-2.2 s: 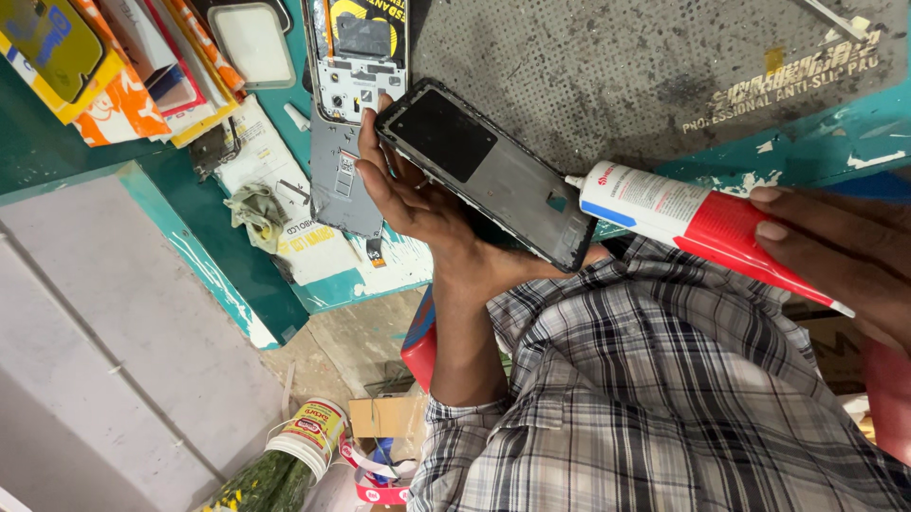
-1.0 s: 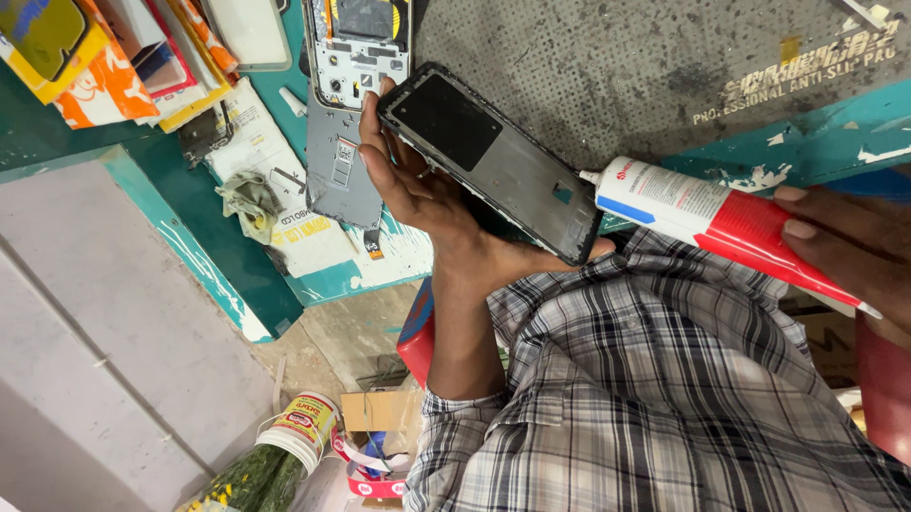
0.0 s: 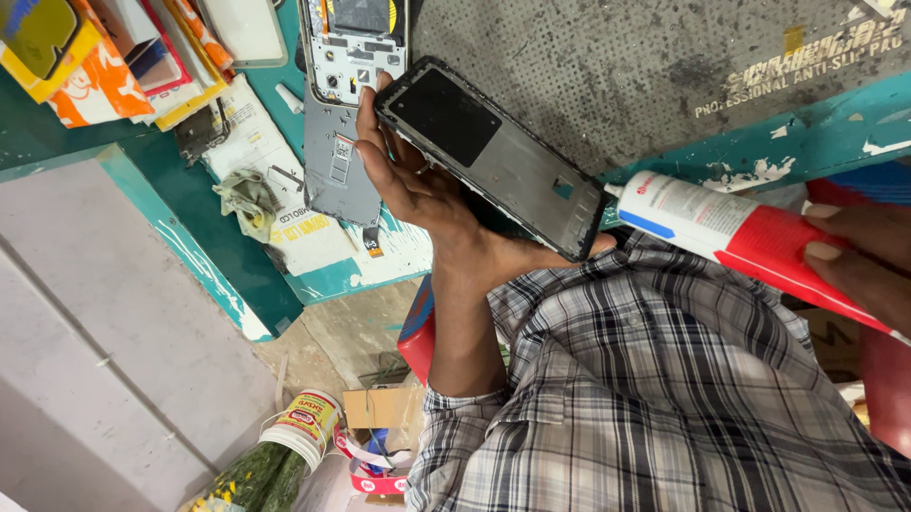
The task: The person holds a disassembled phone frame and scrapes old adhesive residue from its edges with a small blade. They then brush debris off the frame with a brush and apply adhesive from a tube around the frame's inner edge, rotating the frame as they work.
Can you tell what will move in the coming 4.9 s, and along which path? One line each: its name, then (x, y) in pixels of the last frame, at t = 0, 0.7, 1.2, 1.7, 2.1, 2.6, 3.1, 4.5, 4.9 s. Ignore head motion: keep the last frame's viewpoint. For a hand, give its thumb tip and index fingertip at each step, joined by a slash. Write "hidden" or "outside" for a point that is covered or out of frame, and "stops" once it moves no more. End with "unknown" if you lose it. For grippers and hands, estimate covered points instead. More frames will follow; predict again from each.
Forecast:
black and grey phone frame: (491, 158) (533, 200) (571, 195) (490, 220) (496, 261) (504, 265) (510, 264) (522, 263) (525, 254)
red and white adhesive tube: (740, 239) (663, 27) outside outside (649, 186) (642, 202) (656, 210) (676, 210) (677, 202)
left hand: (607, 250)/(348, 157) (651, 247)/(495, 229) (545, 302)/(473, 99) (567, 279)/(440, 220) (556, 298)/(456, 238) (563, 305)/(451, 245) (569, 305)/(474, 246) (583, 311)/(474, 286) (593, 303)/(469, 300)
right hand: (831, 285)/(813, 251) (780, 114)/(732, 79) (753, 33)/(681, 11) (843, 83)/(849, 18) (726, 213)/(734, 171) (730, 232)/(741, 191) (727, 204)/(715, 181) (759, 205)/(743, 183) (774, 268)/(768, 209)

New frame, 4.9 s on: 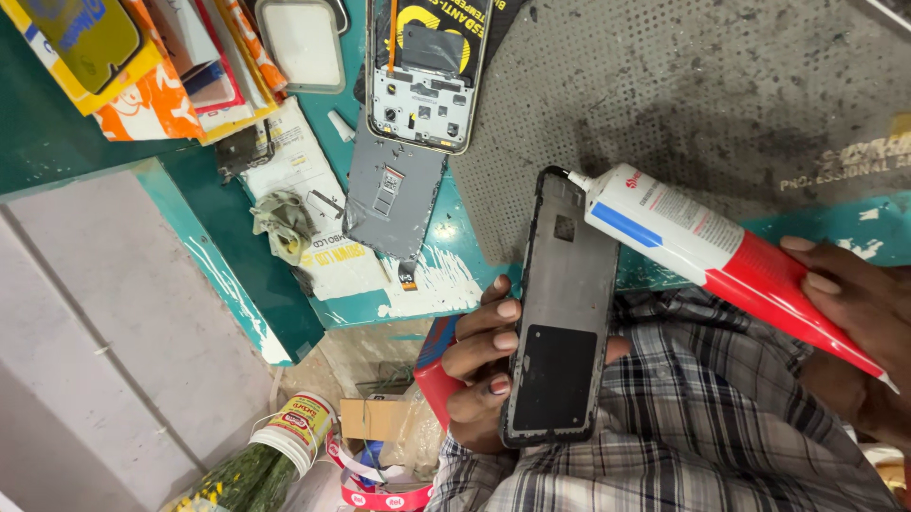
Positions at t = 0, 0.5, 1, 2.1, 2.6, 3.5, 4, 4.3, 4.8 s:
black and grey phone frame: (562, 307) (573, 310) (577, 314) (580, 299) (574, 310) (552, 272) (562, 269) stops
red and white adhesive tube: (715, 255) (742, 262) (760, 272) (615, 175) (602, 180) (670, 232) (685, 233) (680, 230) (692, 239)
left hand: (627, 360)/(507, 358) (641, 358)/(520, 371) (644, 359)/(531, 376) (638, 380)/(556, 299) (619, 456)/(544, 303) (673, 350)/(497, 279) (679, 356)/(506, 272) stops
right hand: (815, 334)/(816, 276) (827, 350)/(841, 290) (841, 357)/(850, 295) (741, 212)/(698, 196) (738, 214)/(696, 200) (777, 284)/(754, 233) (810, 292)/(767, 233) (804, 290)/(764, 235) (820, 321)/(772, 250)

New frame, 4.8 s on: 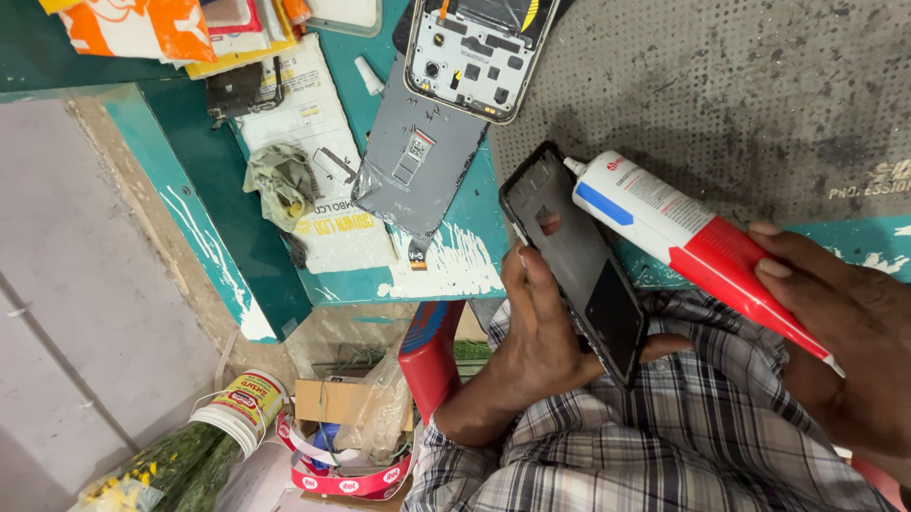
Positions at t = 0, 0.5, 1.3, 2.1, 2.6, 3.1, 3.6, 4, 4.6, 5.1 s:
black and grey phone frame: (575, 260) (574, 260) (571, 260) (564, 260) (557, 258) (550, 258) (575, 195) (558, 202) (571, 198) (572, 197)
red and white adhesive tube: (693, 243) (702, 264) (721, 311) (727, 345) (727, 359) (796, 376) (802, 307) (723, 334) (745, 337) (746, 335)
left hand: (674, 354)/(529, 257) (673, 351)/(530, 256) (675, 352)/(529, 260) (669, 345)/(514, 258) (666, 341)/(510, 263) (669, 351)/(510, 278) (695, 304)/(515, 182) (683, 303)/(503, 194) (700, 302)/(520, 183) (697, 301)/(518, 180)
right hand: (803, 330)/(774, 260) (809, 354)/(781, 283) (810, 429)/(799, 344) (817, 455)/(797, 376) (815, 450)/(796, 397) (832, 443)/(833, 391) (833, 392)/(854, 347) (804, 404)/(804, 366) (826, 393)/(816, 348) (829, 373)/(817, 332)

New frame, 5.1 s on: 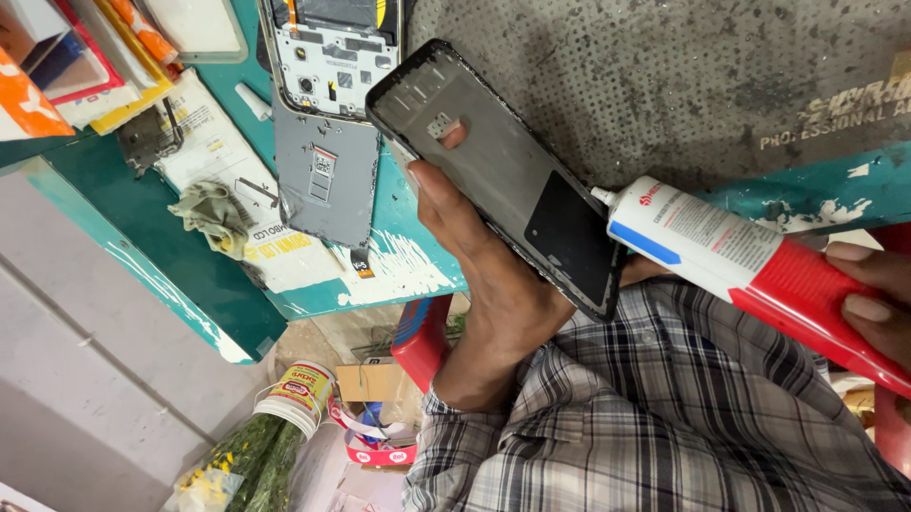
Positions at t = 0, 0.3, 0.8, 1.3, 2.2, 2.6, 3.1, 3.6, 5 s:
red and white adhesive tube: (762, 273) (756, 278) (755, 285) (763, 281) (763, 287) (762, 287) (764, 289) (765, 292) (774, 286)
left hand: (660, 263)/(422, 176) (660, 265)/(418, 178) (613, 227)/(407, 183) (659, 276)/(408, 188) (651, 287)/(410, 190) (649, 285)/(401, 199) (649, 288)/(402, 201) (649, 288)/(398, 187) (664, 283)/(400, 188)
right hand: (855, 304)/(841, 261) (846, 307)/(833, 267) (845, 308)/(832, 275) (825, 295)/(812, 280) (827, 298)/(814, 285) (827, 296)/(812, 285) (831, 296)/(817, 284) (832, 298)/(817, 288) (836, 274)/(817, 265)

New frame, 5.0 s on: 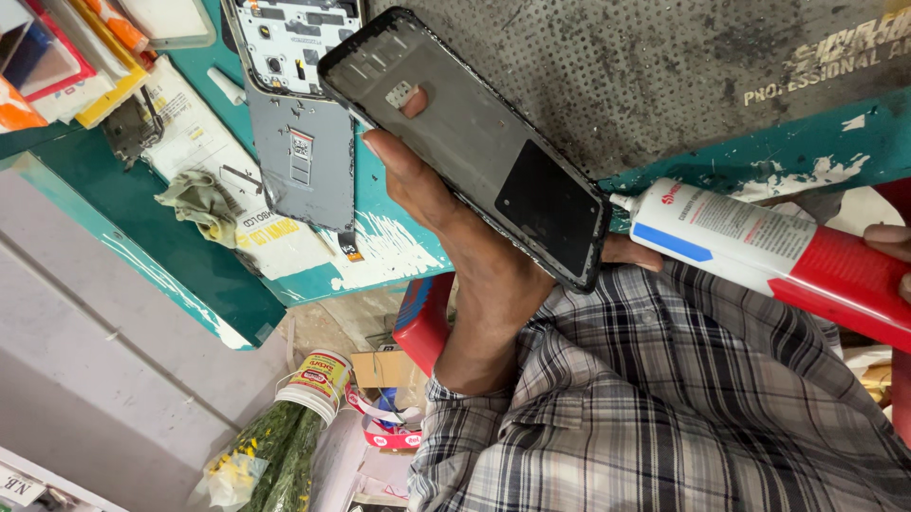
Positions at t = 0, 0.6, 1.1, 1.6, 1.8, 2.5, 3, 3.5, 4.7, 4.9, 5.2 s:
black and grey phone frame: (465, 146) (463, 147) (464, 147) (466, 146) (465, 160) (662, 100) (568, 132) (555, 131) (551, 138) stops
red and white adhesive tube: (791, 257) (794, 256) (789, 254) (818, 252) (876, 138) outside outside (882, 22) (867, 40) (855, 46) (868, 39)
left hand: (658, 251)/(374, 160) (649, 262)/(378, 167) (645, 267)/(381, 170) (642, 264)/(385, 173) (657, 304)/(345, 158) (398, 124)/outside (369, 189)/outside (371, 228)/outside (382, 270)/(549, 1) (382, 269)/(548, 14) (381, 268)/outside
right hand: (858, 242)/(838, 234) (855, 243)/(834, 236) (859, 240)/(836, 234) (873, 227)/(848, 219) outside/(908, 149) outside outside outside outside outside outside

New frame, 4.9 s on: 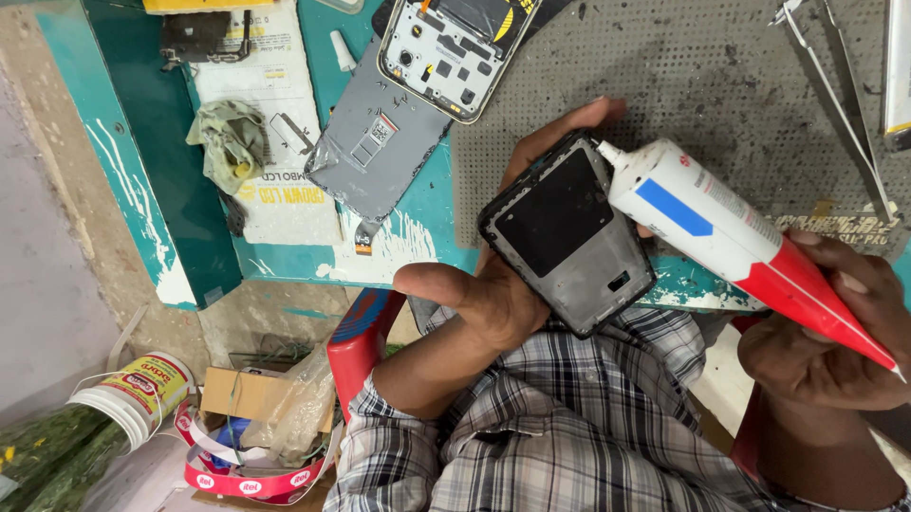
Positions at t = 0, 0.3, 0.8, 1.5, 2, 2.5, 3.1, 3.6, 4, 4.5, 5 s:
black and grey phone frame: (568, 232) (567, 231) (569, 231) (570, 233) (580, 230) (597, 226) (599, 216) (600, 214) stops
red and white adhesive tube: (743, 247) (749, 246) (745, 247) (749, 247) (739, 297) (729, 344) (672, 323) (670, 322) (672, 327) (680, 326) (680, 322)
left hand: (383, 287)/(591, 146) (389, 286)/(585, 134) (391, 298)/(593, 144) (397, 296)/(595, 143) (389, 216)/(611, 114) (399, 236)/(625, 100) (409, 271)/(623, 110) (410, 284)/(621, 121) (408, 288)/(618, 137) stops
right hand: (810, 315)/(860, 270) (820, 311)/(862, 268) (814, 317)/(869, 274) (819, 318)/(865, 276) (778, 346)/(839, 334) (698, 362)/(782, 345) (695, 363)/(750, 361) (704, 379)/(754, 368) (747, 394)/(766, 383) (773, 393)/(768, 377) (771, 392)/(765, 379)

